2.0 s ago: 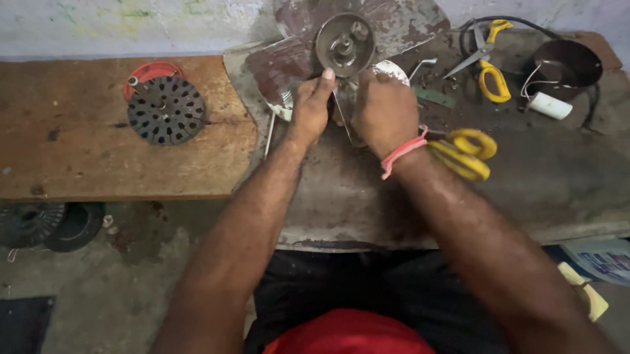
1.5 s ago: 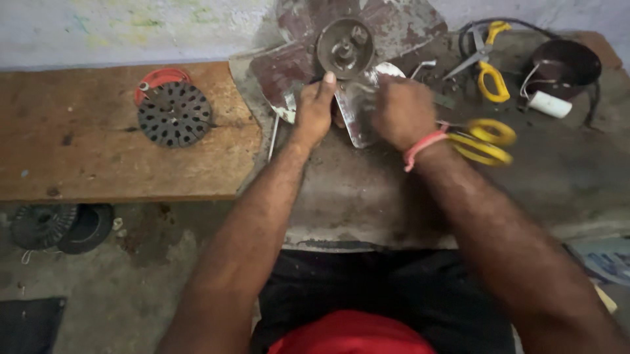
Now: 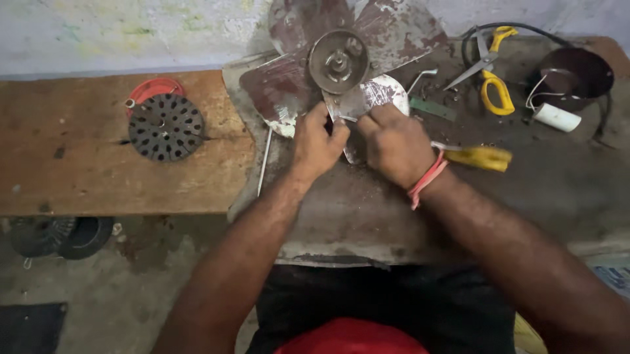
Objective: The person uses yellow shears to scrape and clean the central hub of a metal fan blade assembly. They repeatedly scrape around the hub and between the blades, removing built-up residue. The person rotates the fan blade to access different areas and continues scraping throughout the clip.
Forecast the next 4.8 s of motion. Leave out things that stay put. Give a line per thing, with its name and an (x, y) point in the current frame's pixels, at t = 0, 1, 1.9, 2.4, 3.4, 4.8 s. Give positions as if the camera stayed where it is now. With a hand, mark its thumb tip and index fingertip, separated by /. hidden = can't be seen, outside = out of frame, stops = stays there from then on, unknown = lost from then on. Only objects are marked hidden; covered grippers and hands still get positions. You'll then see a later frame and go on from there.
large yellow-handled shears: (433, 148) (243, 43) (350, 123) (321, 132) (311, 98) (301, 78)
left hand: (343, 118)/(343, 106) (312, 86)/(317, 85) (355, 112)/(354, 92) (344, 113)/(344, 88) (328, 91)/(334, 81) (334, 85)/(330, 73)
right hand: (379, 132)/(375, 122) (404, 100)/(418, 67) (392, 71)/(388, 67) (373, 88)/(383, 78) stops

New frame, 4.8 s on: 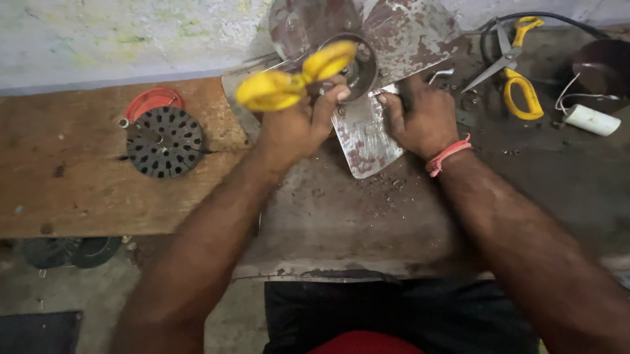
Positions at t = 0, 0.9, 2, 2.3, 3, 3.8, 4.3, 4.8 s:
large yellow-handled shears: (303, 87) (377, 135) (323, 141) (303, 127) (324, 69) (295, 118) (308, 126) (310, 127)
left hand: (339, 93)/(335, 79) (351, 128)/(357, 109) (349, 128)/(344, 101) (348, 103)/(344, 87) (345, 92)/(340, 82) (342, 100)/(339, 83) (351, 97)/(348, 84) (343, 102)/(345, 88)

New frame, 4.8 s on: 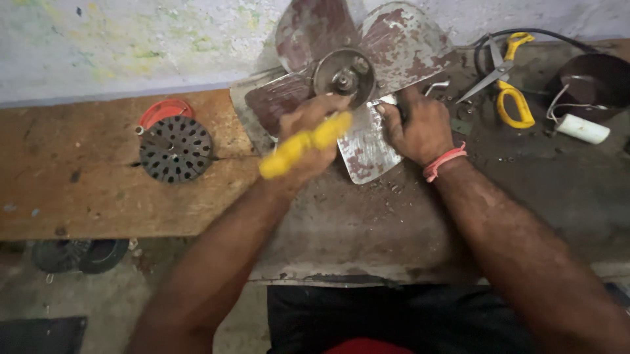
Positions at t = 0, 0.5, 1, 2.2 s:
large yellow-handled shears: (311, 136) (301, 107) (311, 92) (495, 133)
left hand: (341, 113)/(344, 100) (341, 109)/(341, 94) (346, 102)/(341, 89) (311, 62)/(293, 48)
right hand: (384, 108)/(398, 93) (386, 108)/(401, 97) (383, 108)/(398, 98) (412, 101)/(416, 106)

